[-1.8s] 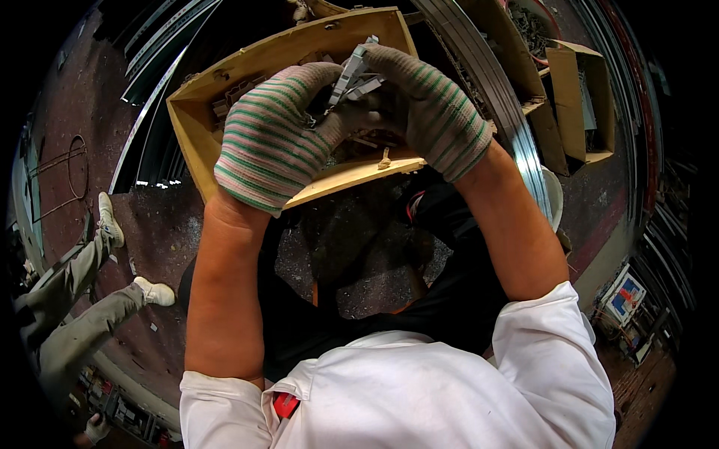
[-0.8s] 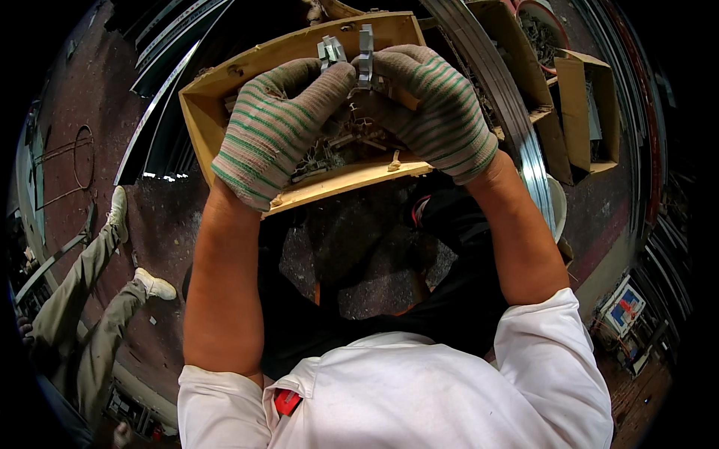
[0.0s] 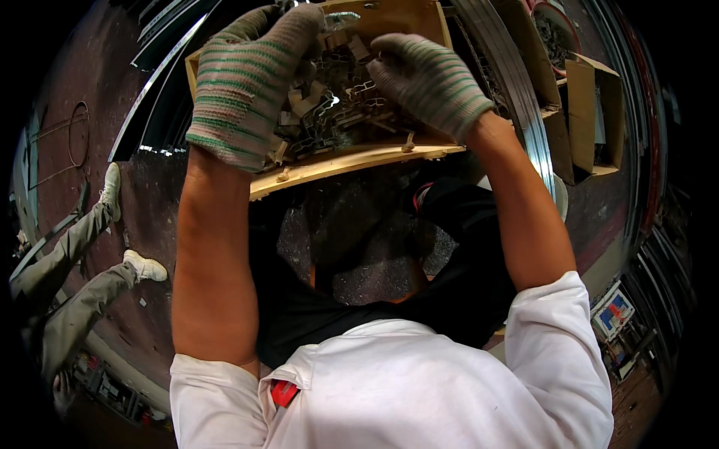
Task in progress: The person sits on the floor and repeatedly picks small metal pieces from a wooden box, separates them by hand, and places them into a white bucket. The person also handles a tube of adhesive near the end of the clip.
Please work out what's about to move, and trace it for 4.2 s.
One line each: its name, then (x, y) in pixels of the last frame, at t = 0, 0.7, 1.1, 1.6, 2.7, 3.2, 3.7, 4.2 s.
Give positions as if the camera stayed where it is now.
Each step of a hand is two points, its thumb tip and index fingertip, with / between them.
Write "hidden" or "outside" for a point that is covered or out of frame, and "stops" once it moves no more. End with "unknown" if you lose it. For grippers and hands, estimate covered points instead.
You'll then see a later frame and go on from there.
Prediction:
bunch of small aluminium corner connectors: (335, 20) (329, 16) (325, 13) (320, 13) (384, 31) (390, 26) (388, 21) (423, 28)
left hand: (323, 9)/(322, 24) outside/(296, 14) outside/(309, 13) outside/(315, 7) (359, 29)/(378, 47) (372, 35)/(382, 40) (373, 38)/(383, 35) (402, 40)/(413, 43)
right hand: (374, 69)/(379, 55) (371, 91)/(352, 78) (378, 88)/(358, 83) (367, 95)/(360, 87) (413, 60)/(405, 35) (402, 66)/(411, 32) (397, 73)/(416, 27) (415, 67)/(447, 40)

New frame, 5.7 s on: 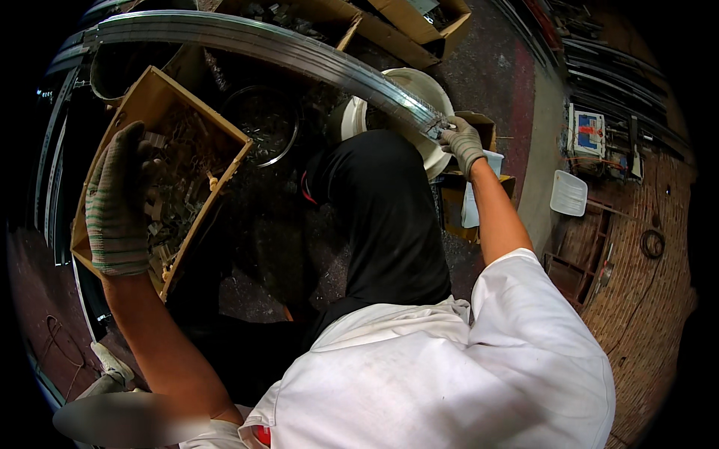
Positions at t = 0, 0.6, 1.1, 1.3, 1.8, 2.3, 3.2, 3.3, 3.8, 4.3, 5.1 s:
bunch of small aluminium corner connectors: hidden hidden hidden hidden hidden hidden (153, 209) (150, 196) (116, 182) (92, 173) (68, 187)
wide aluminium angle bracket: hidden hidden hidden hidden hidden hidden hidden hidden (114, 155) (101, 161) (117, 142)
left hand: (117, 143)/(134, 125) (122, 152)/(135, 132) (90, 166)/(104, 140) (48, 198)/(62, 181) (41, 212)/(49, 201) unknown
right hand: (443, 131)/(446, 118) (440, 134)/(444, 116) (456, 120)/(463, 110) (435, 66)/(438, 60) (166, 197)/(172, 177) (170, 204)/(175, 185) (152, 206)/(168, 191) (142, 198)/(162, 188) (121, 145)/(121, 156) (108, 145)/(103, 160) (113, 135)/(117, 140)

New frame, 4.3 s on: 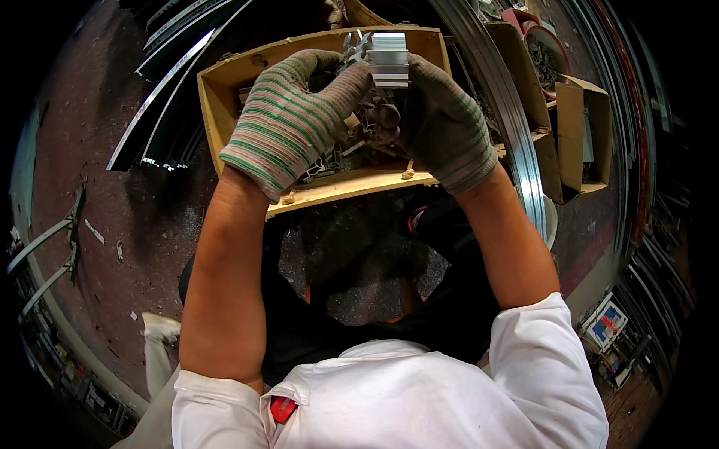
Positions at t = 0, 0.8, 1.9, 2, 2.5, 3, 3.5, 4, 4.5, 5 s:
bunch of small aluminium corner connectors: (356, 51) (319, 26) (320, 55) (322, 54) (295, 30) (310, 37) (309, 40) (311, 43) (354, 50) (378, 38)
left hand: (370, 75)/(349, 69) (340, 55)/(314, 49) (307, 37)/(299, 42) (302, 36)/(296, 41) (303, 35)/(295, 44) (297, 43)/(295, 43) (289, 46)/(287, 40) (287, 39)/(291, 37) (356, 51)/(340, 49) (388, 58)/(368, 50)
right hand: (423, 65)/(384, 59) (415, 57)/(391, 55) (367, 150)/(357, 141) (364, 147)/(354, 137) (355, 138)/(350, 124) (364, 146)/(348, 128) (371, 148)/(346, 125) (357, 127)/(357, 119) (398, 67)/(410, 44) (414, 63)/(423, 45)

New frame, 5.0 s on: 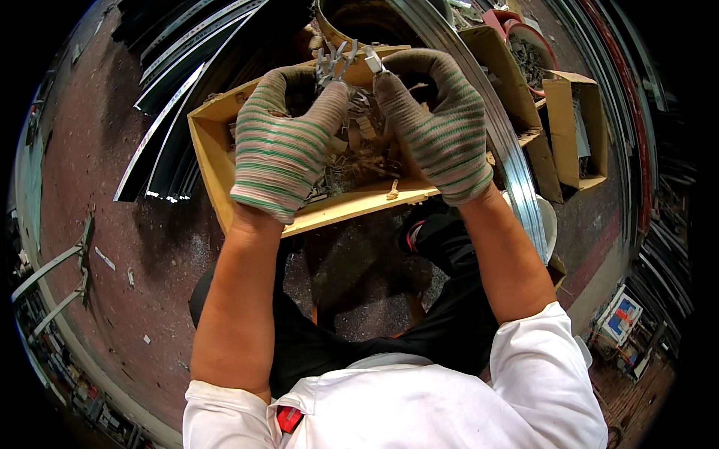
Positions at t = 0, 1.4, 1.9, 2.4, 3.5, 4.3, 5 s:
bunch of small aluminium corner connectors: (339, 70) (360, 73) (361, 72) (356, 72) (460, 57) (537, 266) (536, 272)
left hand: (349, 89)/(333, 81) (369, 110)/(351, 83) (364, 108)/(352, 84) (368, 111)/(350, 81) (362, 89)/(359, 80) (347, 89)/(343, 81) (355, 98)/(355, 89)
right hand: (374, 90)/(383, 68) (367, 99)/(373, 80) (367, 102)/(373, 82) (371, 105)/(370, 80) (456, 92)/(463, 79) (541, 261)/(541, 265) (542, 267)/(546, 262)

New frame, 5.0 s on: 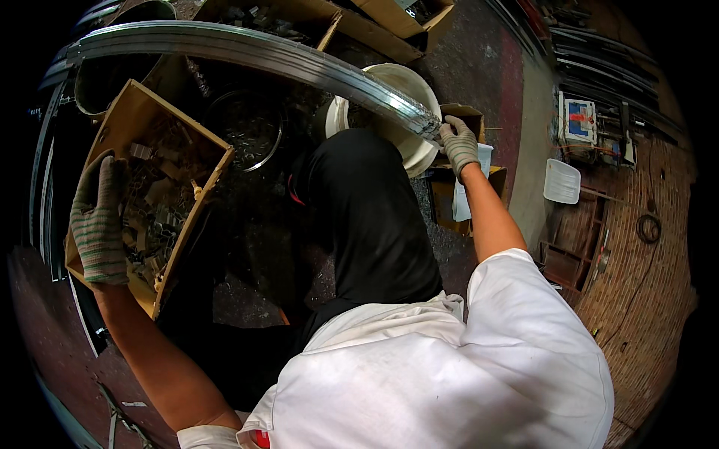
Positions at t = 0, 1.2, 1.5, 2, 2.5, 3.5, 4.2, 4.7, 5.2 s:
left hand: (109, 168)/(113, 156) (63, 193)/(66, 179) (37, 217)/(47, 204) (32, 240)/(40, 228) (26, 254)/(37, 241) (33, 237)/(42, 225) (39, 229)/(46, 218) (46, 231)/(50, 216) (55, 234)/(56, 222)
right hand: (439, 125)/(442, 117) (454, 104)/(454, 104) (282, 51)/(285, 46) (186, 189)/(172, 185) (187, 185)/(164, 188) (142, 188)/(146, 162) (154, 183)/(154, 165) (153, 177)/(145, 147) (143, 179)/(149, 163)

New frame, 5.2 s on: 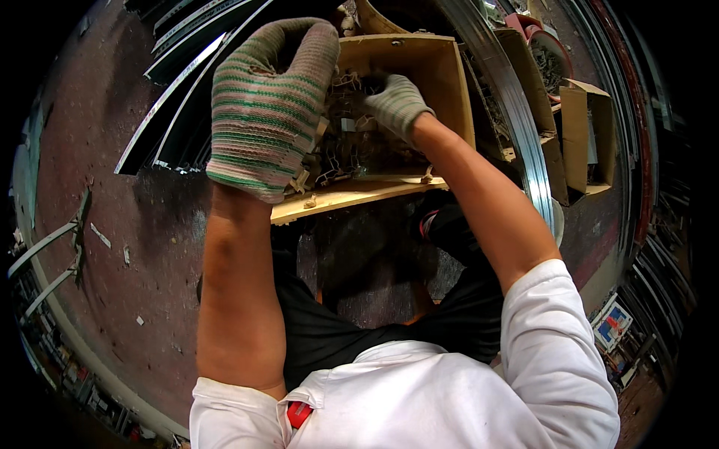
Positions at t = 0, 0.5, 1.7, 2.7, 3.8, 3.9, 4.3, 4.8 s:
bunch of small aluminium corner connectors: hidden (420, 89) (437, 113) (433, 92) (570, 139) (594, 177) (551, 278) (539, 276)
left hand: (331, 45)/(326, 37) (404, 68)/(399, 66) (433, 83)/(433, 110) (407, 57)/(425, 66) (406, 50)/(416, 59) (409, 60)/(412, 67) (411, 72)/(407, 73) (413, 74)/(409, 76)
right hand: (360, 102)/(369, 94) (418, 115)/(416, 106) (459, 99)/(439, 96) (453, 81)/(433, 85) (580, 145)/(570, 136) (595, 188)/(588, 182) (557, 277)/(549, 282) (552, 271)/(543, 271)

